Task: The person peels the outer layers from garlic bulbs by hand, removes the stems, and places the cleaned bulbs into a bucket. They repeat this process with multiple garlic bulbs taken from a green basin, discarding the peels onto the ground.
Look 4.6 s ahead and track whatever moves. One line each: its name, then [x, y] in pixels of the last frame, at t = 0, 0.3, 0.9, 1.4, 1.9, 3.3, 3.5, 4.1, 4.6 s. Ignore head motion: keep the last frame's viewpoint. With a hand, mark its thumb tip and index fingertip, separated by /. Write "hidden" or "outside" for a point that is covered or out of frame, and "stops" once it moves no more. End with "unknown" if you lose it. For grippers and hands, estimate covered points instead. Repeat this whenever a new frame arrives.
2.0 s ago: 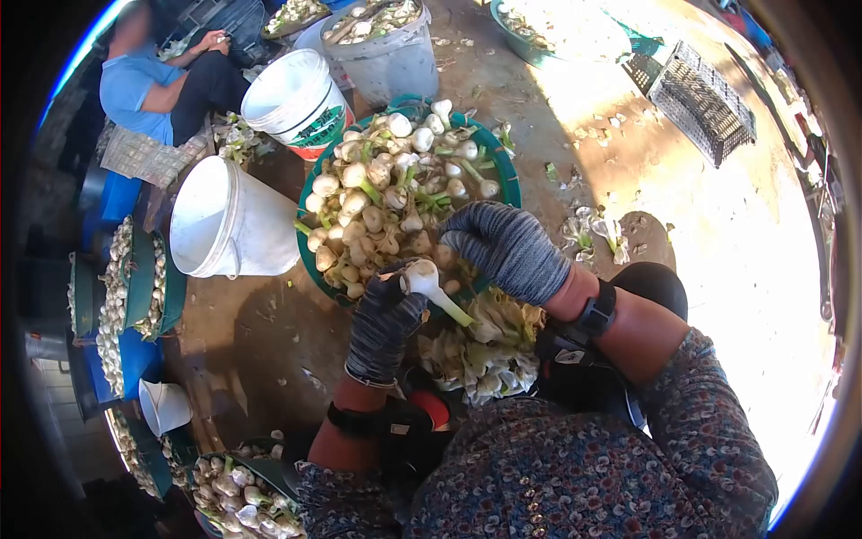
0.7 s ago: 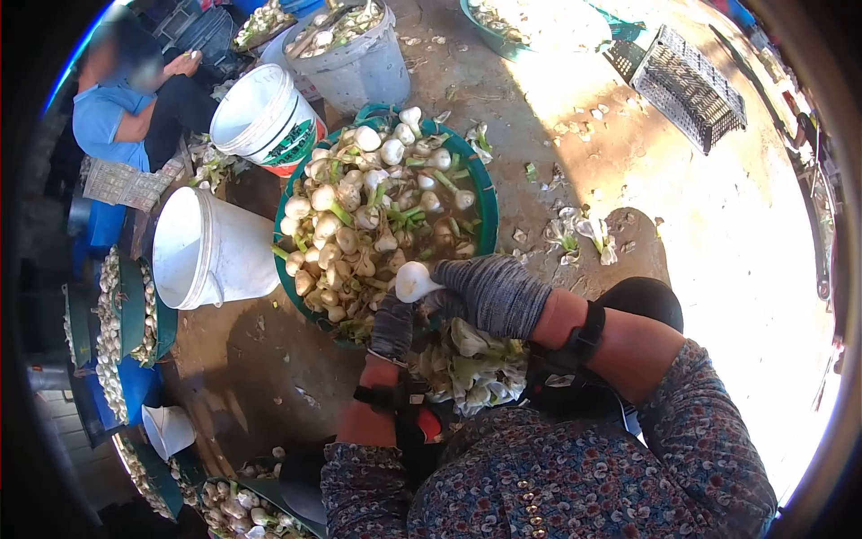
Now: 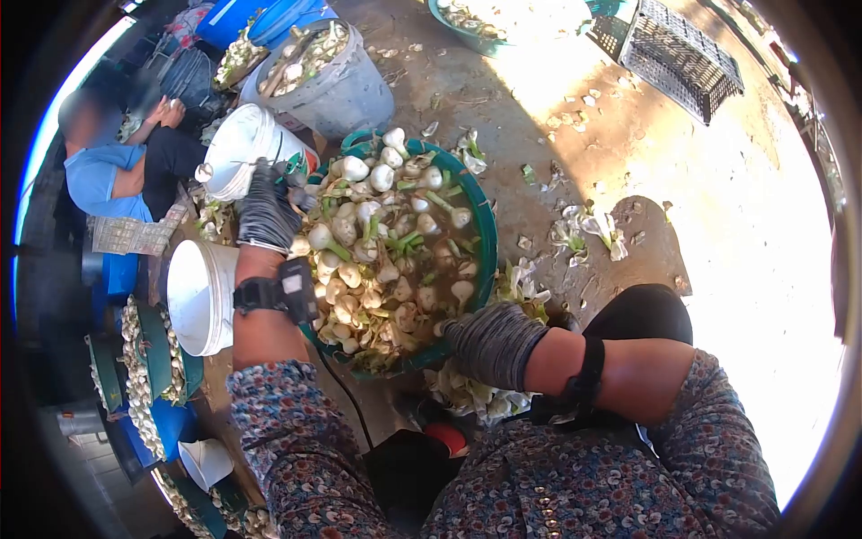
garlic bulb with stem: hidden hidden [403, 267] [369, 361] [364, 371] [389, 368] [379, 369] [398, 370] [207, 231]
left hand: [273, 164]/[298, 168] [466, 215]/[452, 197] [411, 279]/[400, 250] [387, 367]/[360, 336] [379, 382]/[367, 341] [405, 382]/[380, 340] [397, 380]/[364, 341] [414, 390]/[391, 346] [200, 247]/[218, 224]
right hand: [461, 361]/[464, 338] [485, 364]/[479, 354] [441, 290]/[441, 275] [394, 353]/[402, 340] [419, 286]/[425, 267] [394, 362]/[402, 341] [391, 361]/[400, 339] [416, 317]/[435, 309] [479, 398]/[480, 390]

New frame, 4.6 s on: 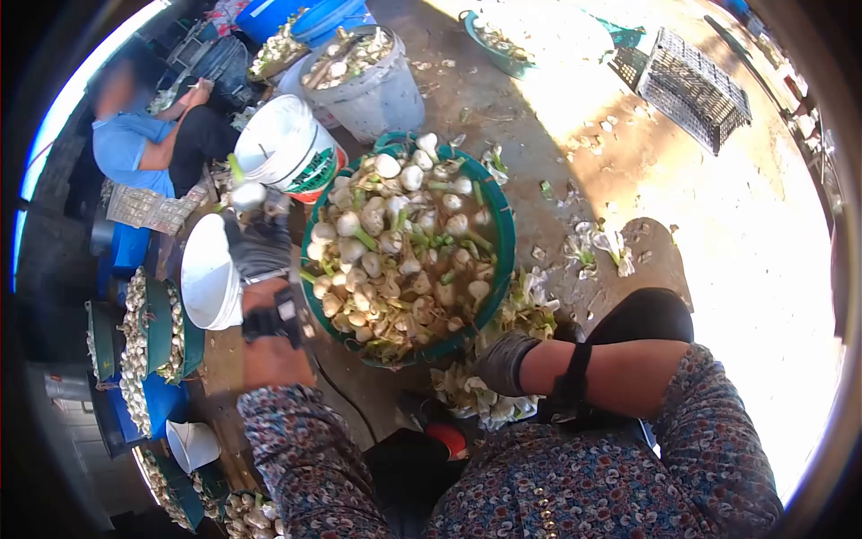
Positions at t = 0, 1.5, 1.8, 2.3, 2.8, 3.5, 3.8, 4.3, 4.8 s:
garlic bulb with stem: hidden [428, 298] [430, 322] [403, 316] [400, 316] [402, 317] [402, 328] [421, 348] [437, 351]
left hand: [238, 209]/[259, 191] [432, 345]/[429, 306] [426, 341]/[420, 310] [402, 327]/[382, 309] [402, 331]/[378, 300] [418, 330]/[391, 300] [411, 340]/[385, 306] [421, 360]/[412, 303] [451, 373]/[426, 311]
right hand: [494, 382]/[494, 377] [455, 310]/[449, 278] [461, 297]/[454, 256] [427, 308]/[437, 298] [435, 304]/[439, 297] [422, 328]/[435, 308] [452, 278]/[457, 279] [453, 341]/[440, 326] [445, 329]/[450, 321]

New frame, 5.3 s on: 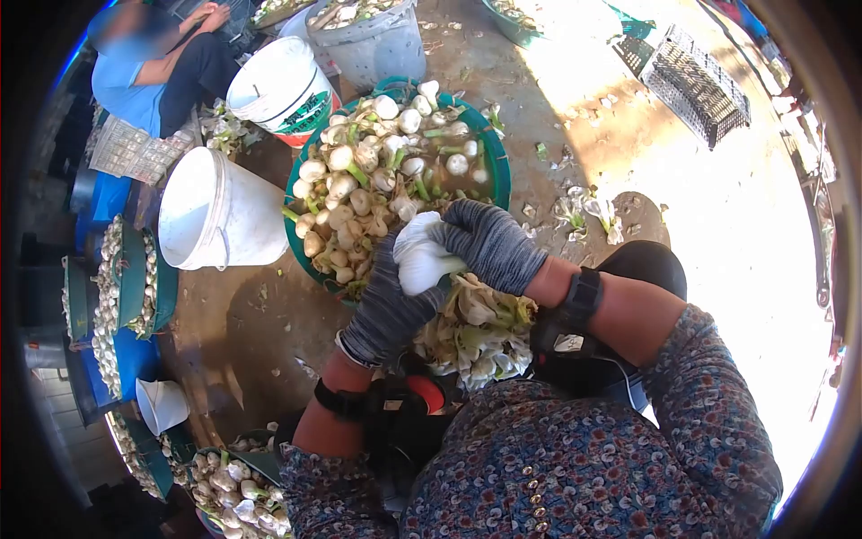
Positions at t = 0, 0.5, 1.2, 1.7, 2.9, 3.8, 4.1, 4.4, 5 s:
garlic bulb with stem: [420, 263] [416, 281] [254, 221] hidden hidden hidden hidden hidden hidden
garlic bulb with stem: hidden hidden hidden hidden [414, 225] [378, 236] [380, 237] [392, 239] [411, 257]
left hand: [448, 279]/[426, 226] [429, 299]/[404, 247] [219, 222]/[260, 194] [438, 190]/[442, 184] [438, 236]/[403, 207] [396, 246]/[363, 219] [379, 255]/[374, 218] [391, 253]/[393, 219] [427, 274]/[409, 225]
right hand: [435, 236]/[445, 235] [442, 210]/[454, 210] [471, 278]/[476, 262] [490, 318]/[488, 311] [443, 213]/[449, 213] [419, 221]/[429, 215] [457, 187]/[461, 179] [424, 239]/[420, 221] [428, 239]/[432, 234]

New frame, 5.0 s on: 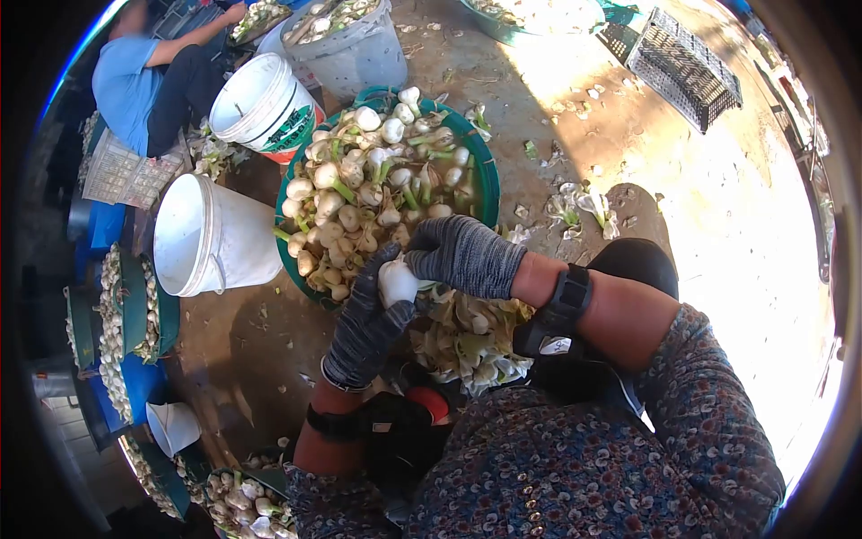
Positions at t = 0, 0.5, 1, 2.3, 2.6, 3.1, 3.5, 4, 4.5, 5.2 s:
garlic bulb with stem: [396, 282] [404, 284] [385, 279] [426, 268] [218, 114] hidden hidden hidden hidden hidden
garlic bulb with stem: hidden hidden hidden hidden hidden hidden [448, 178] [401, 232] [392, 259] [403, 282]
left hand: [411, 299]/[392, 248] [419, 298]/[387, 241] [397, 291]/[384, 265] [430, 277]/[417, 244] [214, 131]/[238, 113] [473, 194]/[470, 186] [447, 187]/[448, 175] [400, 249]/[390, 228] [399, 270]/[386, 235] [412, 294]/[406, 244]
right hand: [411, 262]/[416, 255] [403, 247]/[405, 246] [397, 256]/[409, 244] [459, 230]/[460, 221] [462, 290]/[460, 280] [477, 312]/[468, 303] [487, 256]/[481, 244] [428, 231]/[434, 220] [460, 170]/[469, 167] [433, 276]/[429, 262]

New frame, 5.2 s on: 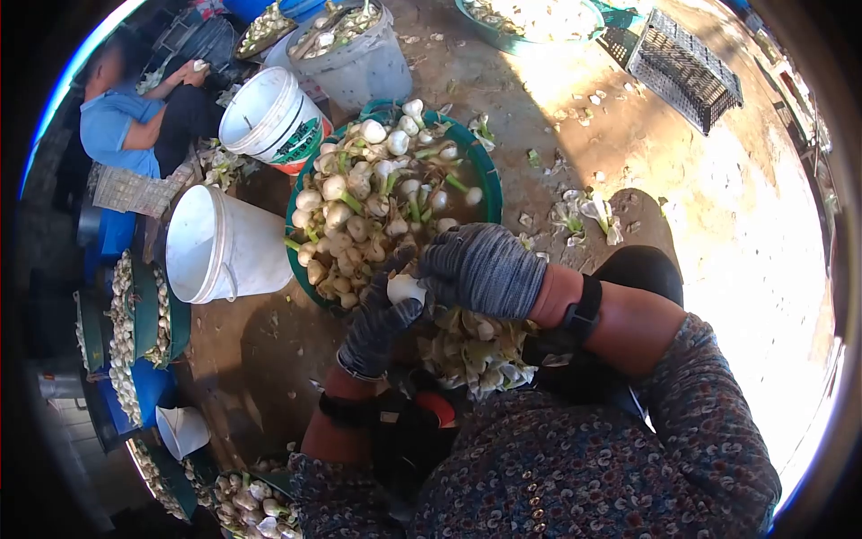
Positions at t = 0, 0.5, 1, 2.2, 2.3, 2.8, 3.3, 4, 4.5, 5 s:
garlic bulb with stem: [405, 290] [411, 288] [403, 303] [377, 276] [373, 274] [385, 282] [420, 248] hidden hidden hidden
garlic bulb with stem: hidden hidden hidden hidden hidden hidden hidden hidden [470, 200] [403, 231]
left hand: [413, 301]/[409, 254] [425, 306]/[411, 251] [380, 275]/[406, 271] [365, 277]/[389, 260] [355, 278]/[383, 264] [352, 269]/[387, 261] [427, 270]/[396, 239] [406, 143]/[412, 145] [472, 206]/[467, 192] [409, 244]/[387, 218]
right hand: [433, 284]/[430, 271] [440, 279]/[437, 271] [430, 308]/[436, 295] [410, 281]/[401, 253] [411, 280]/[404, 260] [412, 287]/[416, 247] [421, 225]/[426, 220] [450, 278]/[444, 261] [483, 267]/[479, 255] [430, 213]/[437, 207]

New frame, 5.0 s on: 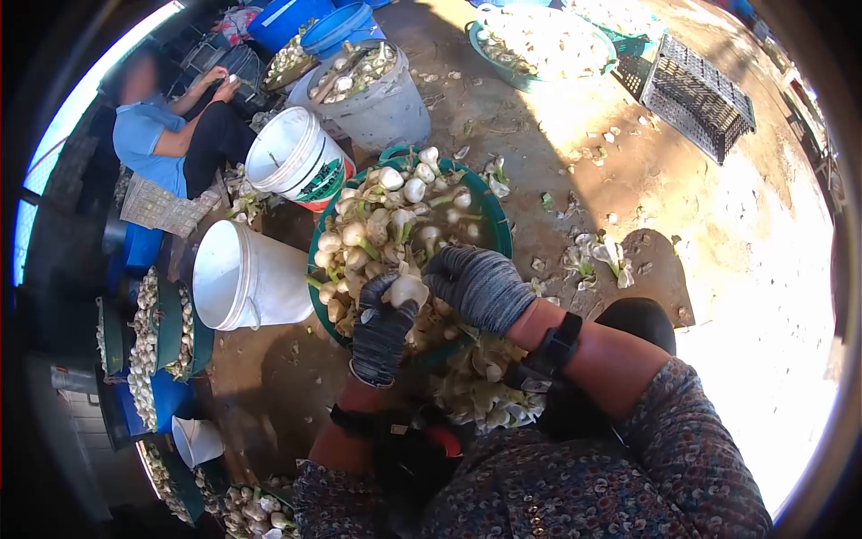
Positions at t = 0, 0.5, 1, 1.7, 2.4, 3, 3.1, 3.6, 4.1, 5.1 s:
garlic bulb with stem: [408, 291] [392, 327] [373, 334] [397, 337] [398, 339] [358, 275] [328, 236] [405, 238] [272, 112] hidden
left hand: [415, 302]/[396, 277] [400, 334]/[384, 308] [361, 341]/[370, 308] [407, 343]/[404, 314] [396, 345]/[390, 313] [348, 270]/[357, 263] [314, 227]/[321, 224] [396, 229]/[404, 228] [307, 134]/[321, 136] [416, 304]/[399, 274]
right hand: [431, 278]/[439, 271] [414, 320]/[417, 311] [421, 305]/[417, 287] [413, 326]/[416, 303] [423, 301]/[434, 296] [468, 363]/[468, 354] [468, 365]/[470, 354] [466, 348]/[472, 336] [473, 335]/[472, 326] [442, 277]/[448, 266]

